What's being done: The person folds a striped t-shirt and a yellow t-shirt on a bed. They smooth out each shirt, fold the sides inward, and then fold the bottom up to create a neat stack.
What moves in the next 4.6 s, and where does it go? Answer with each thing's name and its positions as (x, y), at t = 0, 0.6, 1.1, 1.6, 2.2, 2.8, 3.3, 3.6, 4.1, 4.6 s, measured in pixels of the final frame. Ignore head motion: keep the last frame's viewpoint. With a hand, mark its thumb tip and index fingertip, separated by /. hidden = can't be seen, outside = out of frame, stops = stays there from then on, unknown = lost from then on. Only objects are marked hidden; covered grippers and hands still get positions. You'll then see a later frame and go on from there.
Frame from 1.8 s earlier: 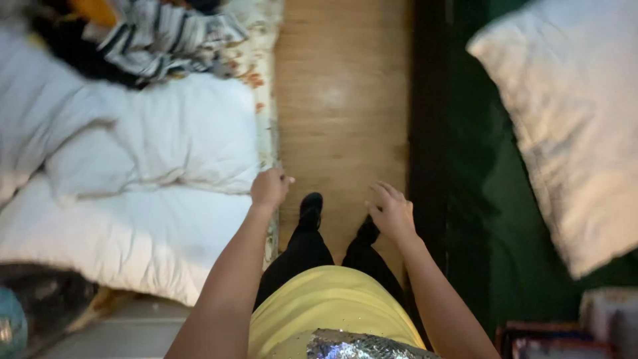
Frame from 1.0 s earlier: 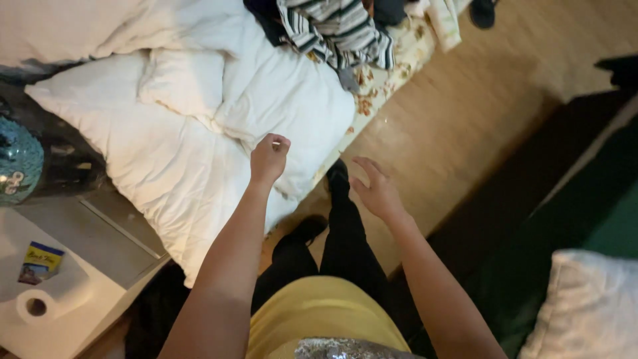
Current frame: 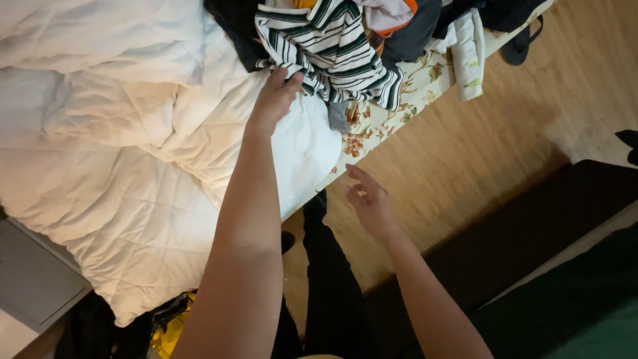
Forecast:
green and white striped t-shirt: (327, 55) (344, 49) (354, 85) (379, 246) outside outside hidden outside outside outside
left hand: (302, 72)/(287, 71) (319, 82)/(301, 69) (350, 191)/(345, 159) (313, 295)/(314, 245) outside outside outside outside outside outside
right hand: (349, 193)/(349, 166) (347, 179)/(348, 154) (334, 143)/(357, 143) (384, 290)/(382, 283) outside outside unknown

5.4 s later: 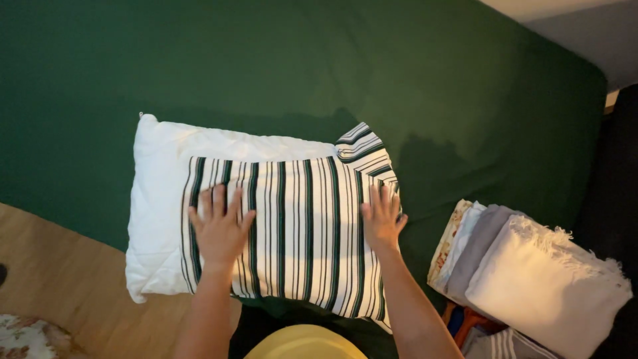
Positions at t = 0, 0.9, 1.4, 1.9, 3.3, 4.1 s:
green and white striped t-shirt: (294, 229) (302, 239) (336, 191) (289, 198) (272, 202) (290, 204)
left hand: (255, 212)/(240, 189) (214, 215)/(198, 228) (84, 186)/(109, 157) (172, 223)/(175, 227) (275, 257)/(282, 241) (241, 247)/(247, 226)
right hand: (365, 205)/(374, 186) (392, 215)/(392, 211) (586, 206)/(583, 180) (413, 244)/(429, 245) (285, 271)/(288, 241) (349, 261)/(360, 241)

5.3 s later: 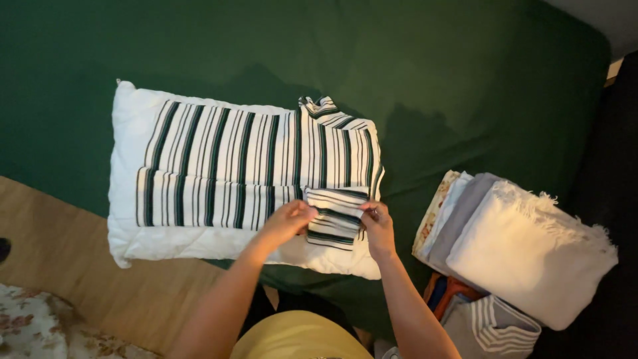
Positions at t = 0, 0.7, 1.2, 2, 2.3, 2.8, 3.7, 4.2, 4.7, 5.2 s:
green and white striped t-shirt: (261, 170) (252, 179) (259, 175) (243, 175) (252, 164) (267, 146) (269, 158) (288, 161) (279, 169) (281, 182)
left hand: (316, 213)/(312, 214) (274, 213)/(266, 203) (279, 208)/(270, 191) (268, 226)/(268, 198) (247, 219)/(243, 188) (247, 117)/(240, 105) (251, 105)/(238, 91) (201, 124)/(200, 119) (181, 153)/(178, 146) (220, 177)/(223, 163)
right hand: (361, 216)/(362, 207) (332, 231)/(339, 226) (355, 237)/(355, 222) (286, 218)/(285, 198) (283, 203)/(293, 178) (325, 131)/(330, 117) (334, 94)/(345, 94) (388, 142)/(396, 122) (388, 195)/(397, 175) (386, 214)/(381, 196)

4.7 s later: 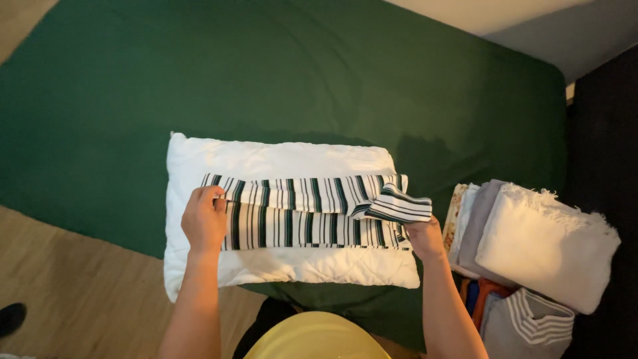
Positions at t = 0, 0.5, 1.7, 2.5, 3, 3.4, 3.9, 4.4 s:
green and white striped t-shirt: (309, 211) (311, 224) (308, 211) (301, 211) (288, 221) (292, 222) (296, 221) (327, 223)
left hand: (222, 204)/(221, 198) (257, 224)/(258, 210) (320, 187)/(315, 187) (247, 211)/(229, 202) (214, 199)/(195, 205) (201, 192)/(202, 195) (224, 213)/(203, 216) (291, 226)/(288, 205)
right hand: (405, 227)/(411, 208) (407, 244)/(400, 228) (379, 179)/(372, 173) (339, 230)/(338, 219) (305, 243)/(316, 239) (296, 220)/(302, 204) (284, 224)/(291, 203) (289, 219)/(306, 203)

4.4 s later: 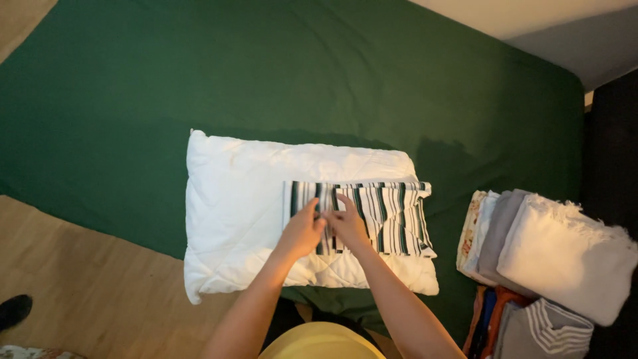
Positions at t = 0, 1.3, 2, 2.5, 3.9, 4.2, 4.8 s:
green and white striped t-shirt: (357, 217) (366, 216) (333, 203) (348, 211) (341, 219) (346, 221) (348, 223)
left hand: (322, 221)/(317, 199) (318, 226)/(307, 205) (293, 199)/(281, 194) (341, 214)/(334, 202) (312, 224)/(297, 216) (323, 216)/(315, 216) (325, 218)/(319, 223)
right hand: (317, 214)/(333, 197) (337, 229)/(338, 207) (306, 173)/(295, 171) (364, 211)/(367, 196) (372, 218)/(375, 222) (381, 224)/(375, 228) (378, 223)/(378, 225)

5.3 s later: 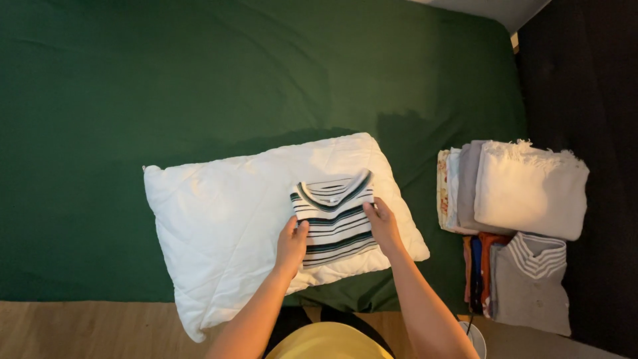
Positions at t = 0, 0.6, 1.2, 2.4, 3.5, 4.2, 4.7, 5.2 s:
green and white striped t-shirt: (335, 219) (333, 221) (337, 233) (597, 324) (564, 286) (564, 286) (564, 286) hidden
left hand: (308, 220)/(298, 218) (309, 224)/(304, 220) (332, 222)/(304, 228) (583, 331)/(588, 306) (568, 331)/(568, 281) (417, 286)/(403, 273) outside outside
right hand: (366, 205)/(363, 201) (367, 208)/(365, 206) (359, 228)/(372, 226) (619, 341)/(637, 331) (549, 302)/(571, 278) (474, 272)/(475, 255) outside outside

